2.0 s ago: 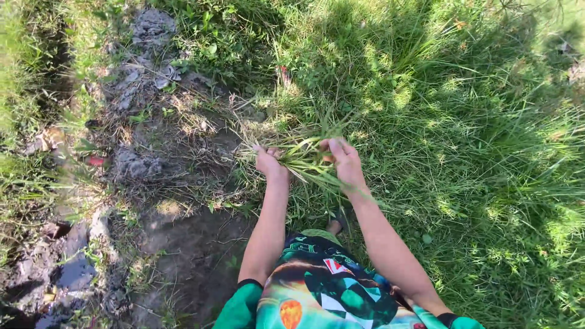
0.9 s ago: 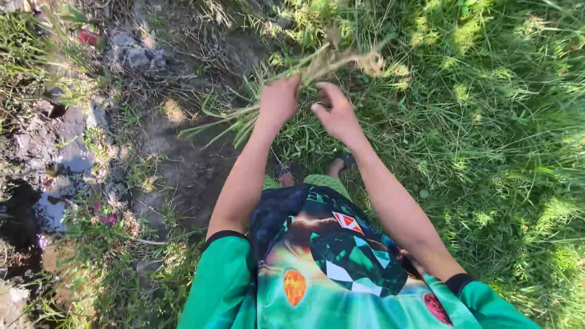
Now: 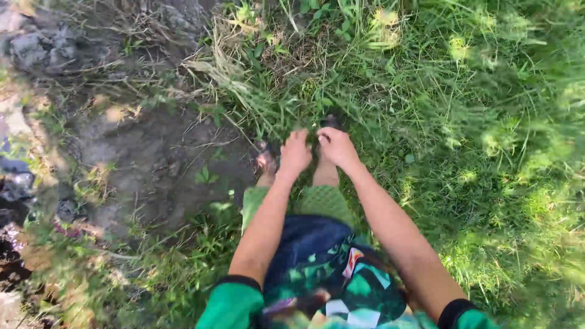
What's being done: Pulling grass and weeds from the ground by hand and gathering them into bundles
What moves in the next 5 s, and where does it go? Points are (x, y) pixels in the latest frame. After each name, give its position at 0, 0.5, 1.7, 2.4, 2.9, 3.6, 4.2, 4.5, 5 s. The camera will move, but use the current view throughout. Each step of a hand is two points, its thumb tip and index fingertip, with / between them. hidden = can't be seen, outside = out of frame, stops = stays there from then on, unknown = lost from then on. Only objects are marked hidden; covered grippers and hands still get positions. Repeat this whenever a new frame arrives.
bundle of thin grass and weeds: hidden hidden (334, 90) (308, 81) (300, 105) (313, 106) (365, 48) (299, 60) (300, 93)
left hand: (307, 147)/(304, 130) (312, 105)/(306, 91) (307, 114)/(303, 113) (316, 105)/(312, 97) (301, 127)/(300, 122) (302, 134)/(303, 128) (342, 82)/(338, 77) (307, 58)/(313, 60) (302, 94)/(307, 100)
right hand: (319, 137)/(316, 132) (308, 89)/(302, 86) (336, 92)/(333, 99) (316, 86)/(311, 82) (298, 109)/(299, 111) (314, 108)/(318, 108) (358, 49)/(356, 52) (312, 64)/(311, 65) (313, 81)/(314, 67)

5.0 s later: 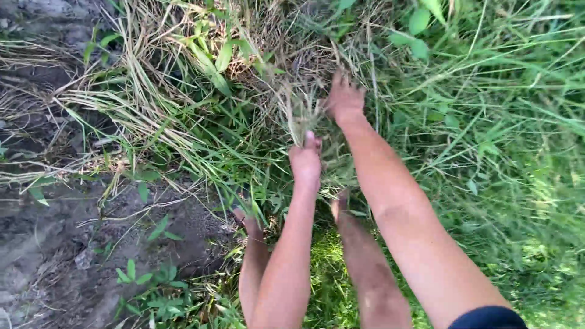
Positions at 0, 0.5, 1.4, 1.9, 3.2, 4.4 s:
bundle of thin grass and weeds: (304, 128) (282, 124) (311, 89) (307, 98) (281, 53) (93, 195)
left hand: (308, 131)/(317, 142) (284, 135)/(293, 144) (339, 172)/(334, 172) (383, 245)/(354, 217) unknown
right hand: (333, 96)/(339, 67) (334, 101)/(335, 98) (507, 207)/(487, 199) outside unknown

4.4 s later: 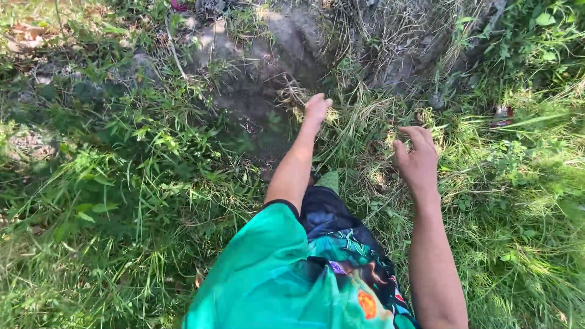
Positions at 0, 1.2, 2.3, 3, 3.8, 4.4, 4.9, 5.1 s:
clump of dry grass with roots: hidden (403, 192) (374, 191) (389, 206) (373, 194) (404, 212) (428, 235) (448, 244)
left hand: (334, 101)/(327, 95) (371, 217)/(375, 209) (368, 210)/(369, 208) (364, 205)/(363, 206) (359, 191)/(359, 192) (382, 213)/(383, 212) (409, 246)/(415, 241) (425, 251)/(435, 243)
right hand: (395, 143)/(400, 130) (389, 218)/(390, 215) (372, 194)/(370, 196) (379, 213)/(377, 214) (363, 202)/(365, 195) (389, 217)/(390, 213) (407, 250)/(406, 244) (421, 252)/(418, 250)

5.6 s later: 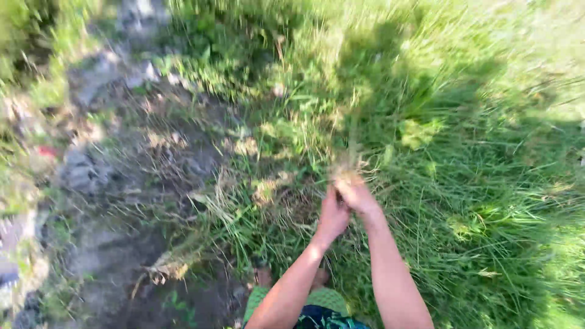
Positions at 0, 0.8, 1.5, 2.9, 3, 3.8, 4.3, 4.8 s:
clump of dry grass with roots: (347, 172) (288, 188) (229, 187) (166, 184) (163, 185) (209, 153) (222, 168) (200, 184)
left hand: (352, 198)/(344, 176) (268, 167)/(284, 165) (242, 185)/(241, 173) (158, 232)/(126, 218) (156, 235)/(126, 219) (212, 213)/(169, 197) (164, 227)/(163, 216) (158, 213)/(152, 202)
right hand: (336, 178)/(335, 171) (304, 222)/(322, 195) (256, 234)/(247, 195) (170, 209)/(170, 197) (167, 213)/(166, 200) (198, 169)/(201, 165) (227, 147)/(223, 156) (200, 199)/(211, 189)

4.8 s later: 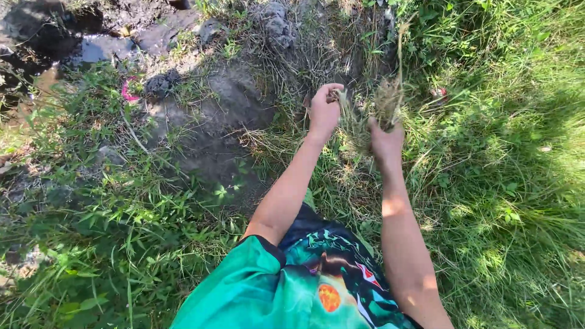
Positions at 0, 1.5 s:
clump of dry grass with roots: (386, 110) (231, 153)
left hand: (339, 101)/(344, 90) (230, 153)/(237, 154)
right hand: (373, 120)/(381, 120) (251, 161)/(240, 149)

